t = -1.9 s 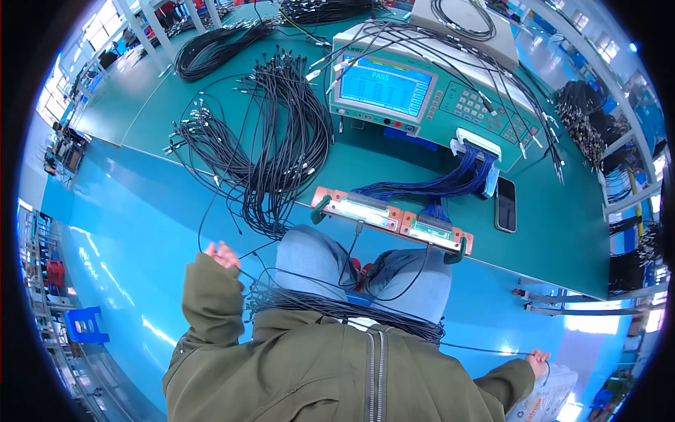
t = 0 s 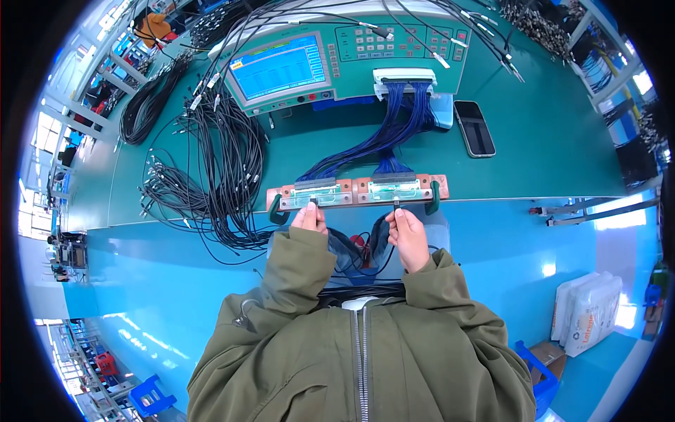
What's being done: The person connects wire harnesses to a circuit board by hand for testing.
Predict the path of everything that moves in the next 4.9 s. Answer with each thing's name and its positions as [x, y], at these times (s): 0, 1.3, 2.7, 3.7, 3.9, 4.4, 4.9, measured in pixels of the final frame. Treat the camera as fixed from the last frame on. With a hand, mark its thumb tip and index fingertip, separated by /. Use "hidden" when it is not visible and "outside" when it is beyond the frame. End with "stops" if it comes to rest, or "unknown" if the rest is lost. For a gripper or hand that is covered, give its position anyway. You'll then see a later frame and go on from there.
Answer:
black cable with end connectors: [361, 277] [359, 283] [360, 298] hidden hidden hidden hidden
black cable with end connectors: [367, 276] [364, 275] [319, 315] [319, 315] [319, 315] [319, 315] [342, 298]
black cable with end connectors: hidden hidden hidden [273, 280] [322, 297] [341, 313] [347, 302]
left hand: [311, 214]/[318, 226] [312, 219]/[321, 229] [221, 305]/[222, 301] [246, 280]/[243, 274] [180, 284]/[177, 279] [192, 280]/[196, 282] [314, 220]/[323, 226]
right hand: [398, 214]/[388, 221] [400, 214]/[390, 223] [526, 266]/[527, 258] [387, 222]/[363, 244] [562, 205]/[556, 214] [555, 240]/[543, 235] [398, 216]/[388, 223]

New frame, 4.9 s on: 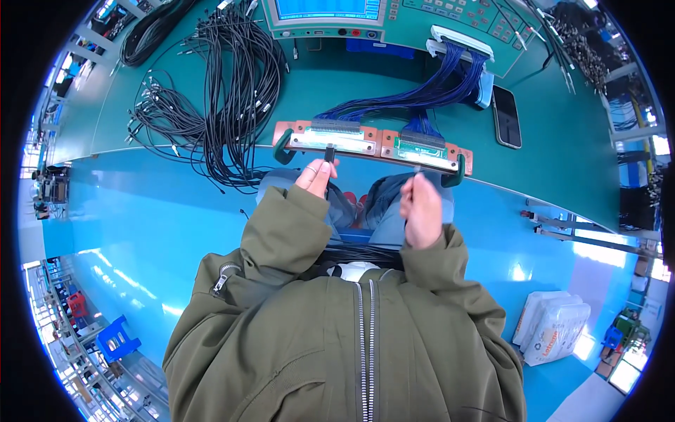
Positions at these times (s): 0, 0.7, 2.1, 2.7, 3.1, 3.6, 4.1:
black cable with end connectors: [359, 258] [366, 253] [333, 258] hidden hidden hidden hidden
black cable with end connectors: [356, 264] [364, 260] [341, 274] stops
left hand: [325, 164]/[333, 172] [323, 162]/[331, 183] [217, 251]/[215, 252] [221, 170]/[231, 168] [222, 175]/[224, 183] [212, 190]/[214, 207] [255, 189]/[274, 200]
right hand: [417, 179]/[405, 184] [419, 178]/[408, 183] [529, 288]/[530, 284] outside outside outside unknown

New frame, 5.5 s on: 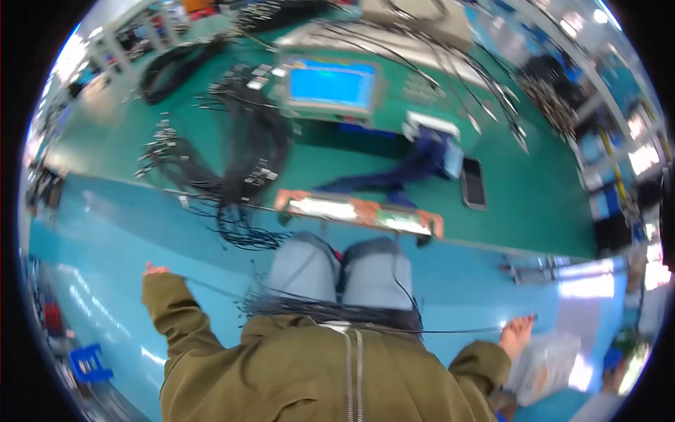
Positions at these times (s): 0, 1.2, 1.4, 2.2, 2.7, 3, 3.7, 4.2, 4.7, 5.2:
black cable with end connectors: [348, 320] [351, 310] [350, 310] [348, 311] [347, 315] [331, 317] hidden hidden hidden hidden
black cable with end connectors: hidden hidden hidden hidden hidden hidden [213, 213] [274, 291] [320, 307] [326, 323]
left hand: [156, 257]/[163, 258] [319, 223]/[326, 236] [321, 223]/[327, 237] [319, 225]/[326, 237] [308, 233]/[313, 233] [190, 273]/[188, 270] [224, 223]/[220, 220] [202, 258]/[201, 257] [173, 270]/[177, 266] [167, 258]/[176, 257]
right hand: [536, 312]/[534, 305] [399, 243]/[389, 253] [398, 243]/[387, 252] [400, 241]/[388, 249] [443, 269]/[437, 265] [490, 338]/[491, 338] [399, 281]/[381, 281] [426, 284]/[415, 315] [492, 275]/[484, 279] [520, 296]/[517, 295]

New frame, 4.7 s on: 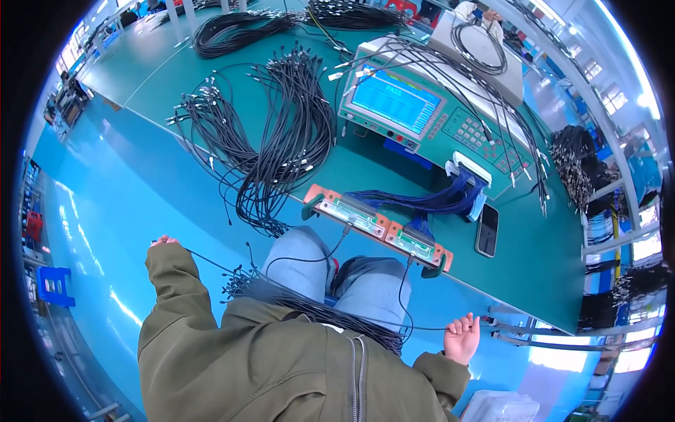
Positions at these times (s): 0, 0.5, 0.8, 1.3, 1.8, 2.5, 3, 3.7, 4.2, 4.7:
black cable with end connectors: [327, 315] [327, 315] [327, 315] [334, 322] [331, 321] [337, 325] [311, 320] hidden hidden hidden
black cable with end connectors: [316, 307] [318, 324] [347, 323] [350, 322] [350, 321] [355, 327] [328, 317] stops
black cable with end connectors: hidden hidden hidden hidden hidden hidden hidden [283, 253] [336, 307] [382, 302]
left hand: [172, 226]/[176, 224] [173, 213]/[182, 214] [309, 224]/[320, 239] [342, 235]/[344, 245] [340, 237]/[342, 245] [342, 227]/[343, 237] [198, 240]/[196, 237] [302, 272]/[308, 278] [175, 217]/[178, 215] [234, 205]/[239, 207]
right hand: [482, 320]/[474, 321] [501, 346]/[498, 344] [424, 269]/[414, 268] [406, 269]/[396, 273] [412, 261]/[402, 265] [427, 286]/[416, 290] [459, 364]/[457, 365] [414, 270]/[373, 266] [520, 328]/[517, 327] [476, 303]/[470, 301]

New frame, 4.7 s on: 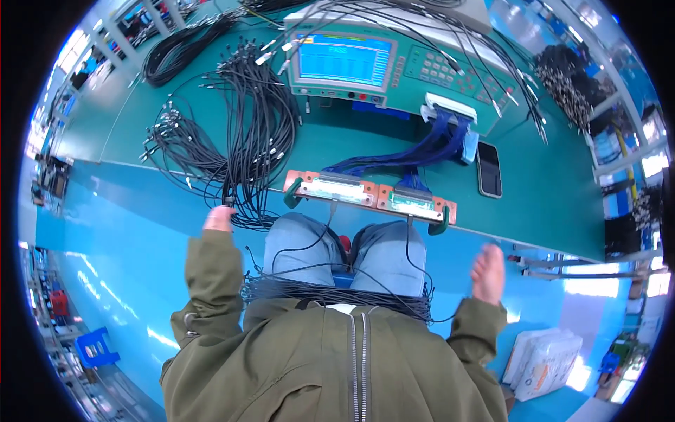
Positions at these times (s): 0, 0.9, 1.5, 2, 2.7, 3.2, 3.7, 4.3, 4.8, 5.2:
black cable with end connectors: [364, 285] [371, 280] [372, 278] [374, 281] [338, 276] [338, 276] [338, 276] [338, 276] [338, 276] [368, 275]
black cable with end connectors: hidden hidden hidden hidden hidden [226, 212] [246, 302] [312, 308] [332, 313] [366, 296]
left hand: [216, 221]/[222, 220] [319, 218]/[325, 228] [320, 212]/[326, 221] [321, 209]/[327, 219] [223, 210]/[237, 216] [225, 214]/[233, 217] [321, 274]/[327, 281] [162, 248]/[165, 241] [206, 225]/[213, 228] [321, 211]/[327, 221]
right hand: [488, 247]/[481, 246] [403, 227]/[395, 234] [404, 224]/[395, 229] [406, 227]/[398, 234] [491, 283]/[493, 268] [420, 270]/[409, 255] [373, 230]/[338, 231] [530, 274]/[525, 269] [496, 265]/[500, 251] [406, 223]/[396, 229]

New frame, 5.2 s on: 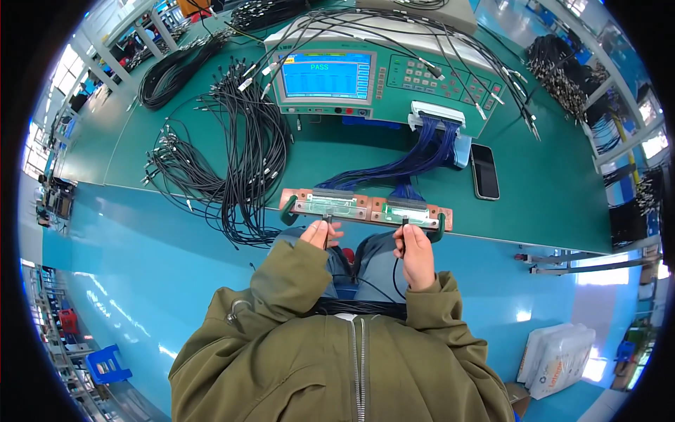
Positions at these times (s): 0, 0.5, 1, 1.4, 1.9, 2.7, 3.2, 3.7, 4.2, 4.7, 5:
black cable with end connectors: [369, 285] [366, 304] [363, 305] [360, 304] [360, 304] [339, 309] hidden hidden hidden hidden hidden
black cable with end connectors: [364, 305] [378, 284] [377, 284] [372, 281] [373, 282] [337, 312] [337, 312] [337, 312] [337, 312] [361, 302] [359, 305]
black cable with end connectors: hidden hidden hidden hidden hidden hidden [240, 232] [317, 286] [328, 311] [372, 282] [374, 283]
left hand: [324, 223]/[330, 233] [335, 241]/[340, 252] [328, 232]/[337, 241] [325, 227]/[334, 235] [327, 222]/[334, 230] [221, 253]/[230, 264] [239, 250]/[243, 261] [157, 250]/[154, 259] [153, 284]/[158, 275] [323, 226]/[330, 236] [327, 220]/[334, 234]

